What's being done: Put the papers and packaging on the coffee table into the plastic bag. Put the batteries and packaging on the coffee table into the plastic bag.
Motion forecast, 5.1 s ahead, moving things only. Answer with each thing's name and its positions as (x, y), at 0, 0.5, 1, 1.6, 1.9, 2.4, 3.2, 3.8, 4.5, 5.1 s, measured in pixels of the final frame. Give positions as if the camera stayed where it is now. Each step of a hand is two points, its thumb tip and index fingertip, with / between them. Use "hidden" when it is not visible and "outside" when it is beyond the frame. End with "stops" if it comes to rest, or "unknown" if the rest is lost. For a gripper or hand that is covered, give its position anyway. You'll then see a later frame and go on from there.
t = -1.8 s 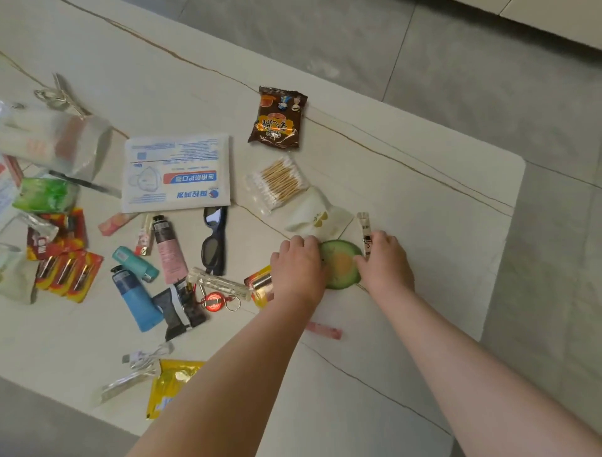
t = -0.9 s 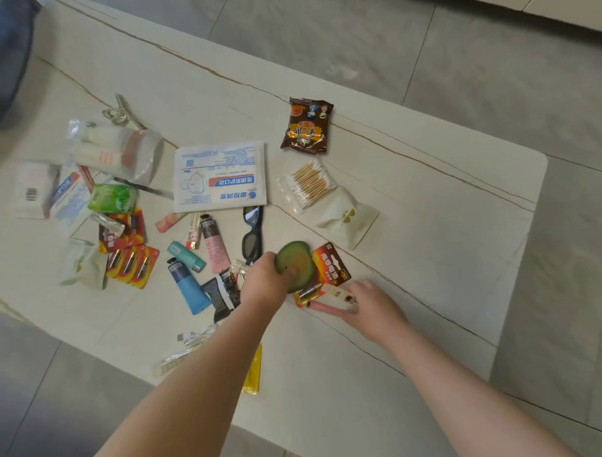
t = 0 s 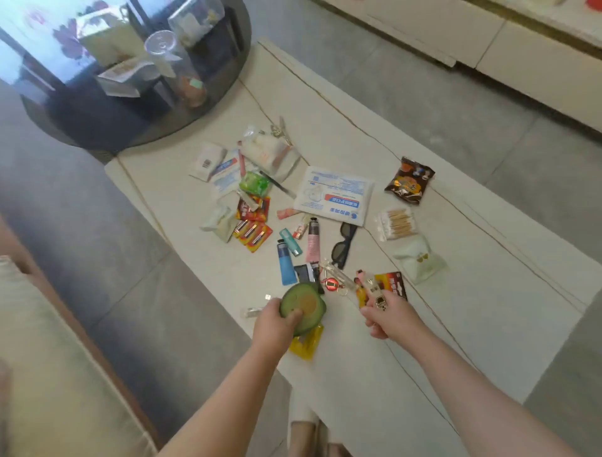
green avocado-shaped item: (303, 308) (151, 324) outside outside stops
beige stick packet: (374, 293) (214, 283) (38, 356) outside stops
pink stick packet: (363, 288) (141, 298) outside outside outside hidden hidden hidden hidden hidden
red and yellow two-battery pack: (387, 286) (387, 286) (387, 286) (387, 286) (387, 286) (387, 286) (387, 286) (393, 287) (340, 267) (207, 280)
pale green pouch with gold logo: (419, 259) (419, 259) (419, 259) (419, 259) (419, 259) (419, 259) (419, 259) (410, 254) (389, 272) (268, 262)
left hand: (300, 310)/(294, 311) (82, 361)/(83, 352) outside outside outside (150, 363)/(158, 360) (356, 300)/(350, 291) (387, 295)/(375, 270) (341, 270)/(335, 264) (219, 292)/(210, 280)
right hand: (364, 312)/(368, 308) (160, 318)/(158, 323) outside outside (20, 362)/(39, 352) (217, 349)/(224, 343) (408, 292)/(415, 284) (406, 268)/(431, 251) (383, 281)/(403, 271) (269, 272)/(281, 254)

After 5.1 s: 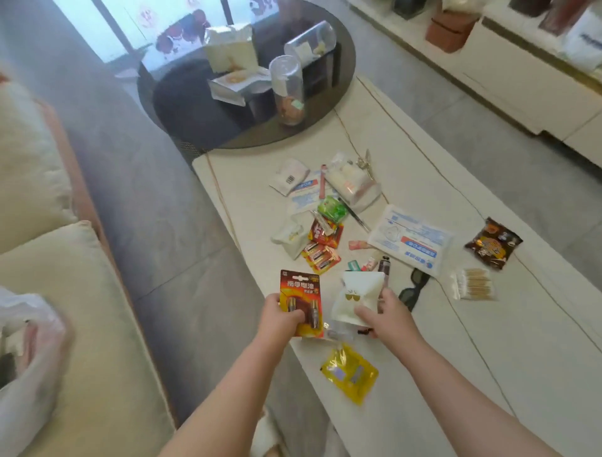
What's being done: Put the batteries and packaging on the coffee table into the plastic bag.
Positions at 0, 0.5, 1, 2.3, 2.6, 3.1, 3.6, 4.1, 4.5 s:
red and yellow two-battery pack: (301, 302) (115, 311) outside outside stops
pale green pouch with gold logo: (358, 298) (146, 290) (1, 355) outside stops
yellow sachet: (350, 373) (350, 373) (350, 373) (350, 373) (350, 373) (342, 367) (350, 374) (287, 325) (138, 308)
silvery stick sachet: (316, 339) (316, 339) (316, 339) (316, 339) (316, 339) (325, 334) (321, 333) (241, 294) (74, 305)
left hand: (302, 315)/(292, 299) (69, 308)/(60, 314) outside (224, 349)/(229, 345) (303, 364)/(303, 356) (311, 335)/(317, 321) (305, 336)/(305, 333) (235, 306)/(230, 312) (54, 312)/(58, 327)
right hand: (356, 308)/(366, 291) (126, 297)/(127, 290) outside (274, 357)/(280, 350) (351, 386)/(358, 372) (343, 368)/(361, 342) (345, 371)/(354, 368) (286, 330)/(278, 324) (102, 308)/(103, 311)

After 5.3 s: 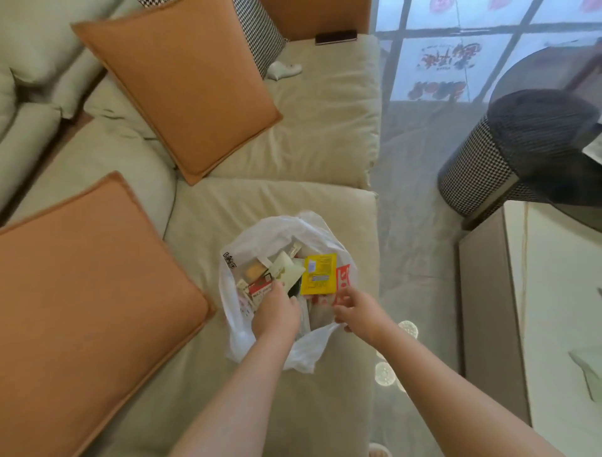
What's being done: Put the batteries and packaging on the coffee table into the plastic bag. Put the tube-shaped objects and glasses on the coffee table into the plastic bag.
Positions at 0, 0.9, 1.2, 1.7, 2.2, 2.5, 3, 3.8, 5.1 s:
black packet with white stripe: outside outside outside outside outside outside outside outside (338, 309)
blue cream tube: outside outside outside outside outside outside outside outside (341, 317)
pearly long hair clip: outside outside outside outside outside outside outside outside (423, 302)
red round keychain: outside outside outside outside outside outside outside outside (419, 317)
left hand: (286, 293)/(282, 280) (584, 438)/(550, 433) outside outside outside outside outside outside (371, 316)/(324, 289)
right hand: (336, 308)/(333, 296) outside outside outside outside outside outside outside (415, 332)/(430, 330)

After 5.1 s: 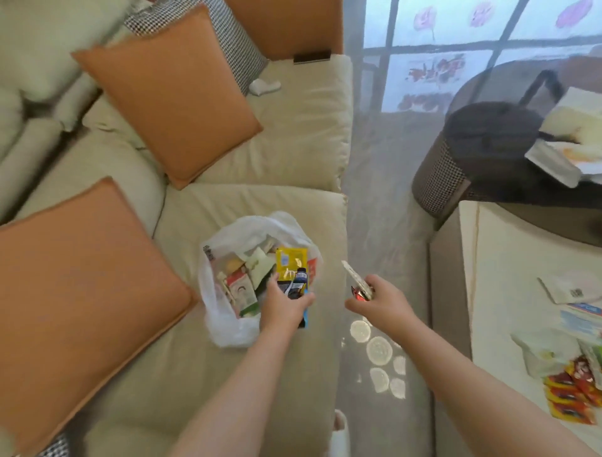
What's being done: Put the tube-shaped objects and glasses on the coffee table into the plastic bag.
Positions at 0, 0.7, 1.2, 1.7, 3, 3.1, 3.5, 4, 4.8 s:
blue cream tube: (301, 300) (221, 283) stops
red round keychain: (359, 294) (262, 283) (262, 283) hidden hidden hidden hidden hidden hidden
white face mask package: outside outside outside outside outside outside outside outside (315, 284)
bag of cotton swabs: outside outside outside outside outside outside outside outside (355, 287)
left hand: (315, 292)/(280, 272) (254, 273)/(238, 263) (359, 310)/(350, 302) (558, 447)/(535, 432) outside outside outside outside (291, 271)/(286, 276)
right hand: (348, 302)/(359, 300) (273, 288)/(281, 274) (396, 333)/(397, 327) outside outside outside outside outside (362, 286)/(366, 286)

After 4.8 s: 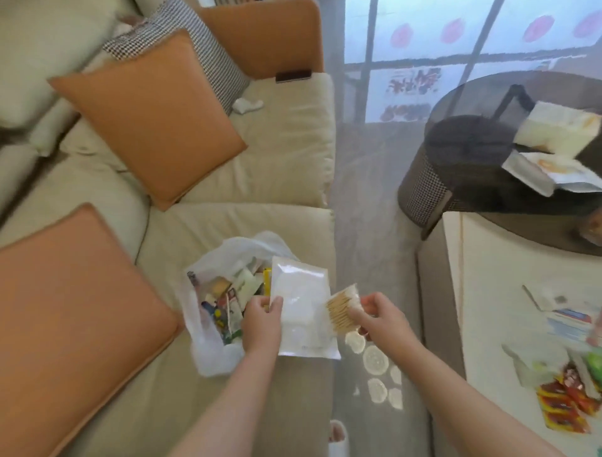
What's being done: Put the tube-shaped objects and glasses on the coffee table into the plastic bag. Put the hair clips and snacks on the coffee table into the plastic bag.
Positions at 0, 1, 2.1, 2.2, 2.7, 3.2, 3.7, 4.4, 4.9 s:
white face mask package: (303, 307) (236, 297) hidden hidden hidden hidden hidden hidden (232, 312)
bag of cotton swabs: (343, 310) (268, 301) stops
brown snack packet: outside outside outside outside outside outside outside outside (490, 382)
brown wide-tooth hair claw: outside outside outside outside outside outside outside outside (424, 352)
left hand: (278, 295)/(274, 301) (232, 299)/(220, 272) outside outside outside outside outside outside (443, 357)/(431, 355)
right hand: (351, 309)/(355, 309) (290, 307)/(290, 300) outside outside outside outside outside outside (495, 389)/(488, 378)

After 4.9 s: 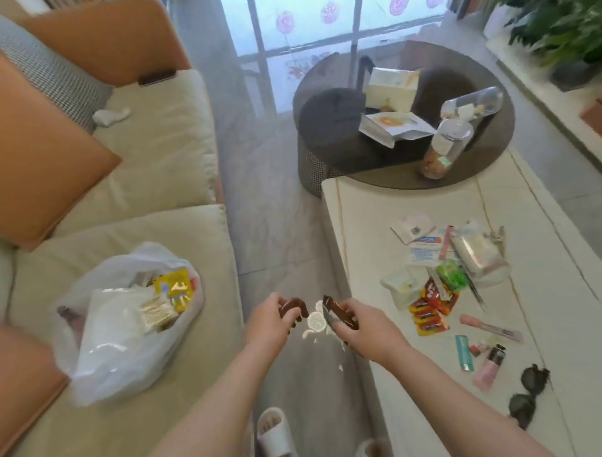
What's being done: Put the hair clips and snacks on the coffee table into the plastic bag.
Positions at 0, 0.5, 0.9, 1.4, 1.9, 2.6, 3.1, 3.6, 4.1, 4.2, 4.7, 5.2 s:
white USB cable: (429, 399) (429, 399) (429, 399) (429, 399) (429, 399) (429, 399) (436, 403) (443, 381) (459, 342) (457, 340) (461, 345) hidden
brown snack packet: (340, 315) (169, 316) (127, 303) (130, 297) (130, 297) hidden hidden hidden hidden hidden hidden hidden
brown wide-tooth hair claw: (293, 308) (124, 310) (90, 312) (92, 318) (92, 318) hidden hidden hidden hidden hidden hidden hidden
black sunglasses: (529, 396) (529, 396) (529, 396) (529, 396) (529, 396) (529, 396) (529, 396) (524, 391) (505, 352) (499, 354) (501, 357) (499, 347)
teal lighter: (465, 353) (465, 353) (465, 353) (465, 353) (465, 353) (465, 353) (465, 353) (465, 353) (465, 352) (464, 351) (463, 349) (437, 324)
left hand: (299, 307)/(290, 308) (105, 316)/(106, 308) (70, 326)/(68, 305) (109, 318)/(115, 309) (244, 334)/(238, 333) (432, 418)/(414, 411) (447, 402)/(440, 384) (451, 375)/(440, 376) (468, 348)/(460, 342) (465, 348)/(455, 339) (467, 355)/(456, 348) (441, 332)/(436, 332)
right hand: (333, 319)/(333, 312) (154, 307)/(159, 303) (115, 295)/(127, 287) (157, 310)/(165, 303) (273, 337)/(285, 332) (468, 429)/(473, 427) (517, 411)/(532, 418) (518, 395)/(533, 400) (496, 361)/(502, 365) (488, 361)/(498, 368) (495, 369)/(499, 372) (491, 357)/(493, 357)

